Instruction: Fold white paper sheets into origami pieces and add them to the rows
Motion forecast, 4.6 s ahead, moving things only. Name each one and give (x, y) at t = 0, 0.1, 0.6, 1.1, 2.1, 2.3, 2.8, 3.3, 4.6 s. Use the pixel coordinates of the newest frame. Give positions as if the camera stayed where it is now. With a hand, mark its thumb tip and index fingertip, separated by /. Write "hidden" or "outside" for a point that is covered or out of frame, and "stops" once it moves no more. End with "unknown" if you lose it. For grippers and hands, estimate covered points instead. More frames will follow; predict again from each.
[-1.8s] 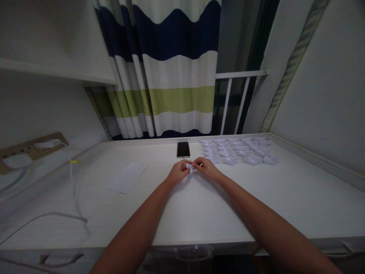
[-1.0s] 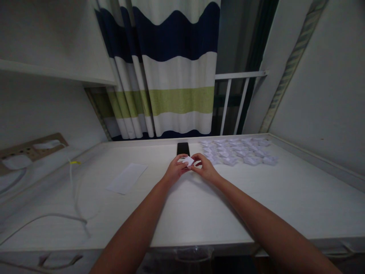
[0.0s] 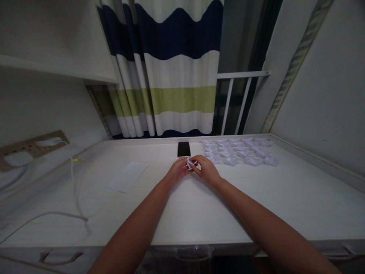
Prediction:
right hand: (191, 165)/(188, 162) (191, 165)/(189, 163) (190, 167)/(189, 165) (190, 166)/(190, 165) (191, 165)/(190, 165) (191, 164)/(190, 164) (192, 163)/(190, 165) (193, 163)/(191, 165) (191, 163)/(193, 168)

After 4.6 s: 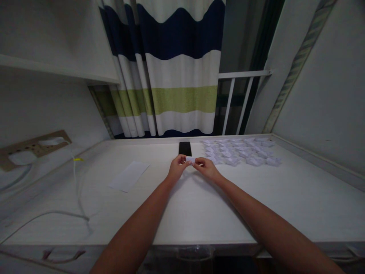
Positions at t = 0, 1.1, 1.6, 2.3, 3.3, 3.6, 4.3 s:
left hand: (192, 162)/(188, 160) (195, 165)/(194, 166) (191, 160)/(189, 161) (183, 154)/(181, 155) (189, 157)/(187, 157) (191, 161)/(190, 157) (191, 160)/(189, 158)
right hand: (192, 163)/(194, 168) (194, 163)/(192, 162) (195, 162)/(195, 162) (197, 156)/(200, 158) (193, 161)/(193, 159) (193, 161)/(194, 162) (193, 162)/(193, 158)

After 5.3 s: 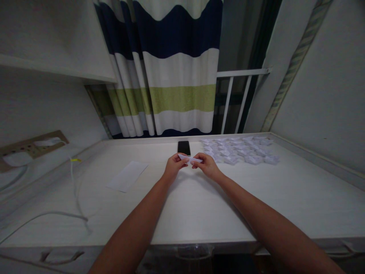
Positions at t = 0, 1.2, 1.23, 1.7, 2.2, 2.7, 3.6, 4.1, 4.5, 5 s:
left hand: (189, 159)/(186, 157) (190, 159)/(190, 159) (189, 159)/(190, 158) (186, 156)/(188, 156) (184, 153)/(186, 154) (182, 152)/(184, 154) (190, 160)/(189, 155) stops

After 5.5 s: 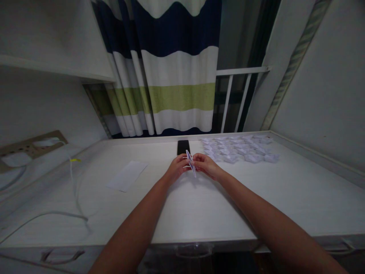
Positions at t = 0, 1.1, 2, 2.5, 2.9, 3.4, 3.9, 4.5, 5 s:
right hand: (190, 163)/(194, 162) (192, 163)/(194, 161) (193, 168)/(193, 161) stops

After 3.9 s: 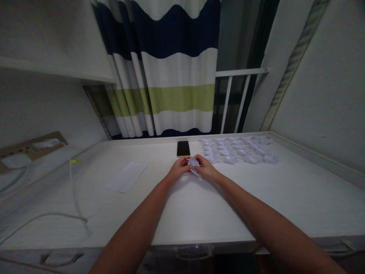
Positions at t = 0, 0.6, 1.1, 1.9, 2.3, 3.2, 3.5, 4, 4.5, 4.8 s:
white origami paper boat: (193, 165) (193, 165) (191, 165) (191, 165) (191, 165) (195, 151) (215, 139) (267, 138) (278, 140) (273, 141)
left hand: (194, 167)/(192, 159) (192, 164)/(191, 158) (191, 159)/(191, 161) (190, 158)/(190, 158) (190, 158)/(191, 160) (188, 148)/(190, 153) (210, 138)/(209, 142) (260, 137)/(261, 137) (267, 140)/(273, 140) (265, 142)/(269, 141)
right hand: (193, 168)/(193, 163) (194, 167)/(193, 161) (194, 168)/(192, 162) (194, 170)/(191, 162) (193, 169)/(191, 162) (203, 145)/(202, 147) (226, 134)/(226, 136) (279, 133)/(280, 136) (289, 137)/(289, 138) (283, 140)/(282, 141)

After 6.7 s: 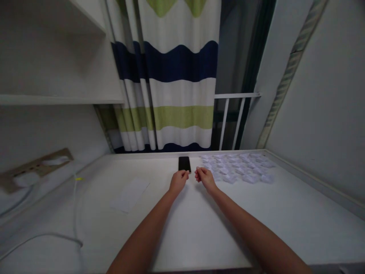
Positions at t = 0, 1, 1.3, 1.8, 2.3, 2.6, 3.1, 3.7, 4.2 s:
white paper sheet: (130, 195) (130, 195) (130, 194) (132, 189) (165, 168) (186, 176) (190, 175) (190, 176) (192, 180)
left hand: (189, 171)/(188, 180) (152, 180)/(150, 178) (146, 186)/(140, 185) (131, 183)/(132, 184) (156, 162)/(157, 163) (177, 167)/(178, 168) (184, 175)/(182, 175) (184, 176)/(181, 173) (182, 178)/(185, 177)
right hand: (196, 167)/(195, 173) (191, 179)/(191, 185) (191, 178)/(192, 185) (190, 179)/(191, 185) (191, 177)/(190, 175) (197, 174)/(195, 178) (198, 176)/(201, 176) (198, 179)/(198, 174) (201, 177)/(197, 177)

